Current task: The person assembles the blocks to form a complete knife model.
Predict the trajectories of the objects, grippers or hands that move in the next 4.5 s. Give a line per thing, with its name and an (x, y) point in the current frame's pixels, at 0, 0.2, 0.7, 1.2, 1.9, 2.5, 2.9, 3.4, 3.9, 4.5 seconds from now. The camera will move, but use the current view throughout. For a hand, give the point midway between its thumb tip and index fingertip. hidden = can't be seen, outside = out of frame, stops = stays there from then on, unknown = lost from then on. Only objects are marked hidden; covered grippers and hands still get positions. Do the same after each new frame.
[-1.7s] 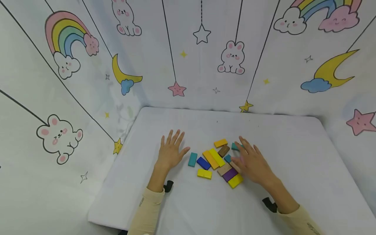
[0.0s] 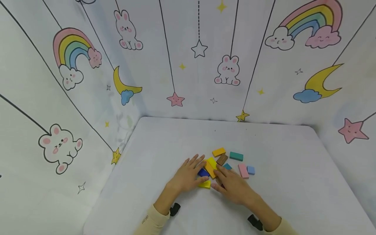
long orange block: (210, 170) (210, 170) (210, 170) (209, 169) (200, 163) (192, 158) (186, 155) (183, 150) (183, 149) (182, 147)
long yellow block: (214, 165) (215, 164) (214, 165) (214, 163) (212, 162) (209, 160) (209, 159) (206, 157) (204, 153) (202, 149)
left hand: (208, 170) (209, 172) (210, 174) (210, 173) (203, 169) (195, 165) (189, 161) (187, 156) (187, 155) (190, 155)
right hand: (214, 179) (214, 179) (213, 178) (212, 178) (210, 177) (208, 176) (206, 176) (203, 172) (201, 169) (198, 163)

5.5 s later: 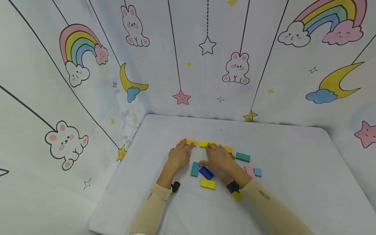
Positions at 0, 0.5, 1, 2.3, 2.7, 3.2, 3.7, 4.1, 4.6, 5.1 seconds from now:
left hand: (193, 148) (194, 146) (195, 145) (196, 145) (199, 145) (199, 144) (200, 145) (204, 146) unknown
right hand: (204, 155) (203, 152) (202, 151) (202, 149) (206, 146) (216, 149) (222, 155) stops

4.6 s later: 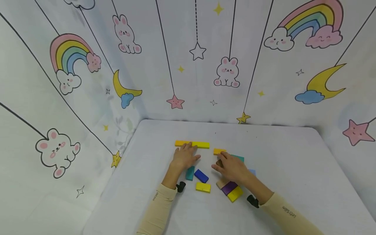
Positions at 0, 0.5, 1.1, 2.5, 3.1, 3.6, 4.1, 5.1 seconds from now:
short orange block: (220, 151) (220, 149) (218, 147) (215, 145) stops
brown block: (220, 163) (220, 163) (220, 163) (220, 163) (220, 163) (223, 163) (223, 162) (222, 155)
right hand: (216, 162) (217, 159) (217, 157) (214, 154) (219, 159) (221, 168) (222, 170) (222, 165)

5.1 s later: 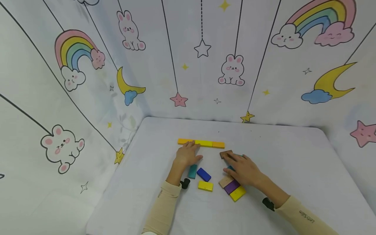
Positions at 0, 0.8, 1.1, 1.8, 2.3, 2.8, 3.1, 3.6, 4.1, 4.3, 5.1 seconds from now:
brown block: (226, 154) (231, 152) (231, 151) (232, 149) (231, 147) stops
right hand: (225, 164) (229, 161) (230, 160) (229, 158) (227, 155) (227, 153) (227, 153) (227, 153) (227, 153) (227, 153) (234, 158)

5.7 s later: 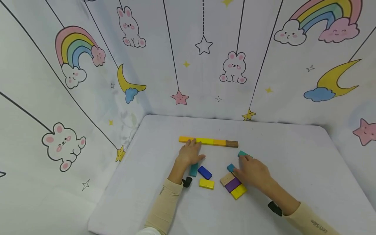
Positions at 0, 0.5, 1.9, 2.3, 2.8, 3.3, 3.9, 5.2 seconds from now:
teal rectangular block: (244, 155) (246, 153) (247, 146) stops
pink block: (248, 175) (248, 175) (248, 175) (248, 175) (248, 175) (248, 175) hidden (245, 167)
right hand: (239, 165) (240, 165) (243, 156) (242, 154) (241, 153) (241, 153) (239, 165) (240, 181)

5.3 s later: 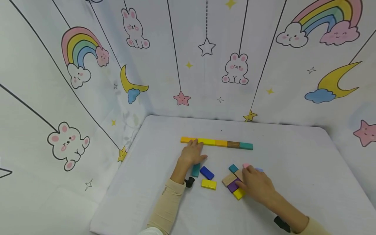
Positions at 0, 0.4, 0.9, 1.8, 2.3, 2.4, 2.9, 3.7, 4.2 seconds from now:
pink block: (246, 167) (242, 163) (236, 160) (226, 156) (223, 155) (223, 155) (219, 154) (214, 151) (212, 150)
right hand: (242, 179) (238, 173) (232, 167) (220, 169) (217, 167) (217, 166) (215, 164) (211, 161) (209, 159)

